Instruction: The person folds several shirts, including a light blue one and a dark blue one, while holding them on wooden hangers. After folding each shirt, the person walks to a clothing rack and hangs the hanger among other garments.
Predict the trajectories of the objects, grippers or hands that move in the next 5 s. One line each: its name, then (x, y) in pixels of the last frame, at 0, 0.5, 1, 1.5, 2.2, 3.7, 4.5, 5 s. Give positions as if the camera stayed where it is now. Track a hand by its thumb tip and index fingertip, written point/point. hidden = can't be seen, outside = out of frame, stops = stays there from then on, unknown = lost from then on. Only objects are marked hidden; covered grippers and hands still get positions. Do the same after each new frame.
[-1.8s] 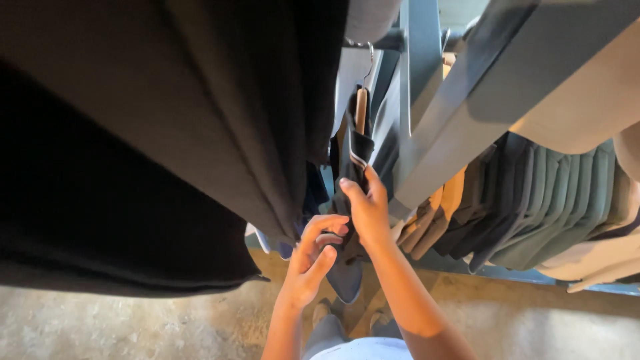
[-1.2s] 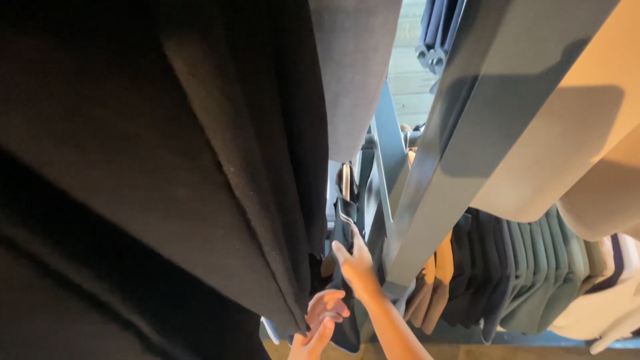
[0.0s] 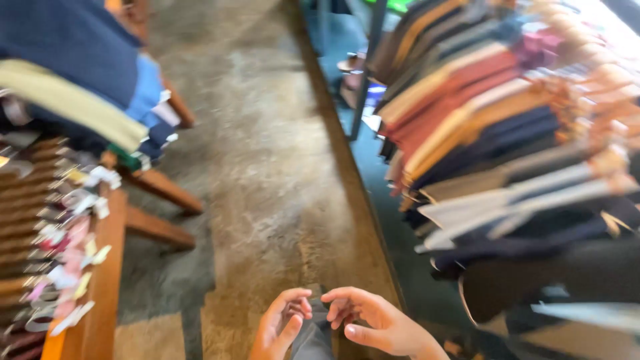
left hand: (298, 317)/(305, 294) (164, 315)/(172, 292) (68, 204)/(75, 195) (5, 177)/(8, 175) outside (14, 70)/(38, 70) (50, 90)/(57, 101) (6, 215)/outside
right hand: (345, 333)/(326, 303) (195, 287)/(180, 270) (116, 188)/(102, 184) outside (22, 115)/(27, 117) (29, 32)/(31, 26) (39, 58)/(36, 53) (27, 114)/(22, 109)

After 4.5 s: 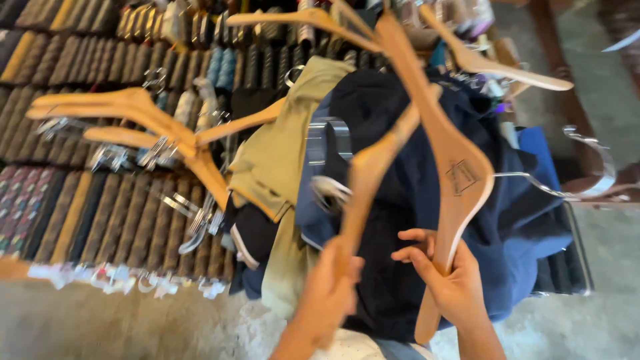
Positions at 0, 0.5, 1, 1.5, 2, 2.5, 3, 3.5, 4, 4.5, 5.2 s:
navy polo shirt with striped collar: (440, 205) (440, 205) (440, 205) (416, 196) (450, 214) (423, 252) (451, 275) outside outside outside outside
wooden hanger: (458, 172) (300, 171) (357, 172) (512, 210) (470, 161) (510, 303) outside outside outside outside outside
wooden hanger: (370, 170) (163, 163) (182, 167) (182, 167) (182, 167) (182, 167) hidden hidden hidden hidden hidden
left hand: (360, 266)/(356, 256) (198, 222)/(171, 206) (228, 214)/(208, 191) (357, 146)/(346, 136) (388, 313)/(390, 306) (463, 200)/(471, 195) (584, 222)/(579, 216) outside outside outside outside
right hand: (415, 256)/(424, 250) (309, 255)/(316, 248) (342, 257)/(350, 252) (439, 278)/(446, 282) (406, 229)/(424, 218) (413, 338)/(427, 324) outside outside outside outside outside

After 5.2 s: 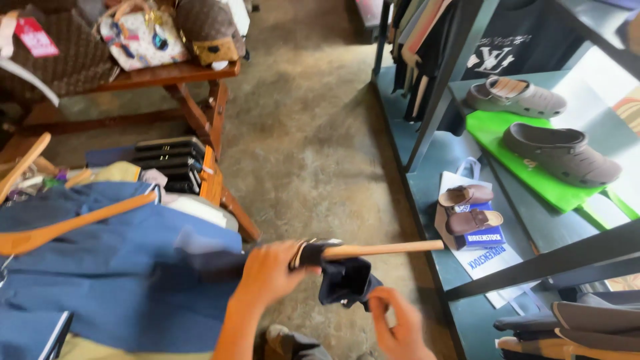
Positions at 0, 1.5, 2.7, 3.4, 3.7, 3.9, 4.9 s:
navy polo shirt with striped collar: (325, 272) (309, 337) (345, 313) (334, 323) (335, 324) (342, 323) outside
wooden hanger: (345, 252) (295, 326) (334, 300) (332, 310) (334, 302) (334, 304) outside
left hand: (320, 273)/(307, 250) (267, 356)/(259, 334) (258, 331)/(265, 309) (301, 335)/(293, 311) (263, 334)/(263, 312) (274, 328)/(282, 301) outside
right hand: (372, 302)/(373, 296) (353, 297)/(361, 285) (387, 299)/(388, 287) (374, 318)/(371, 294) (389, 310)/(387, 290) (382, 317)/(382, 294) outside

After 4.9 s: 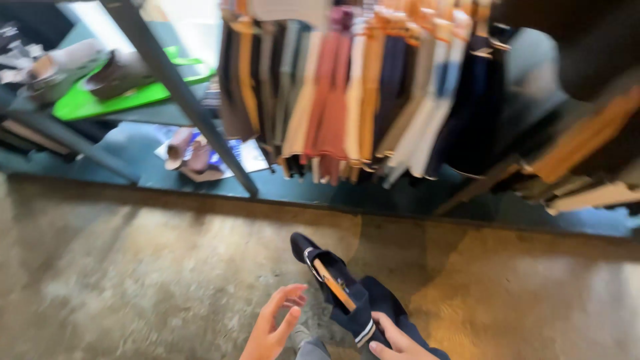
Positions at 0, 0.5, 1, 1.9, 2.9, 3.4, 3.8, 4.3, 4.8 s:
navy polo shirt with striped collar: (362, 305) (512, 271) (575, 210) (542, 145) outside (476, 218) (492, 201) (536, 181) (569, 118)
wooden hanger: (335, 285) (506, 237) (580, 162) (544, 80) (621, 128) (542, 191) (491, 178) (527, 101) (578, 53)
left hand: (299, 309)/(303, 289) (475, 268)/(475, 251) (535, 215)/(535, 203) (519, 134)/(517, 126) (615, 124)/(603, 111) (530, 209)/(520, 205) (495, 191)/(478, 183) (545, 119)/(529, 110) (555, 113)/(565, 83)
right hand: (370, 347)/(361, 318) (535, 316)/(529, 285) (584, 243)/(583, 217) (553, 153)/(550, 131) outside (550, 143)/(550, 110) (519, 183)/(509, 188) (534, 188)/(537, 160) (574, 135)/(582, 111)

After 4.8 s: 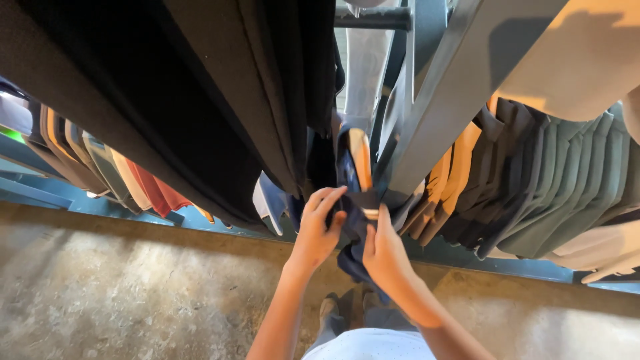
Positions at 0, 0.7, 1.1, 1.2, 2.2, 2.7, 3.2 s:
navy polo shirt with striped collar: (358, 215) (345, 167) (319, 161) (311, 156) (295, 151) (272, 146) (285, 141)
wooden hanger: (360, 158) (347, 92) (318, 111) (309, 103) (300, 103) (265, 109) (285, 94)
left hand: (341, 213)/(342, 188) (319, 220)/(323, 208) (310, 214)/(314, 207) (308, 208)/(311, 201) (300, 119)/(301, 116) (290, 101)/(252, 76) (296, 85)/(277, 63)
right hand: (369, 229)/(379, 205) (350, 159)/(364, 130) (324, 178)/(337, 148) (314, 176)/(330, 141) (295, 173)/(313, 140) unknown

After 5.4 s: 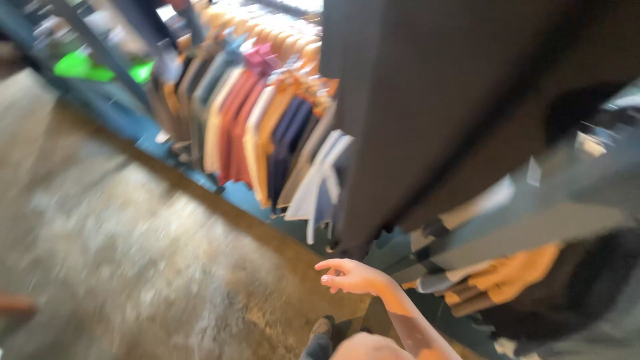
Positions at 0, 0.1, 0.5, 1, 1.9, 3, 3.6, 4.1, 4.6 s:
light blue polo shirt: hidden hidden outside outside outside outside outside outside (57, 322)
wooden hanger: hidden hidden hidden hidden hidden outside outside (17, 312) (74, 285)
right hand: (324, 283)/(318, 274) (317, 298)/(309, 285) outside outside outside outside outside (23, 350)/(22, 333) (66, 305)/(67, 293)

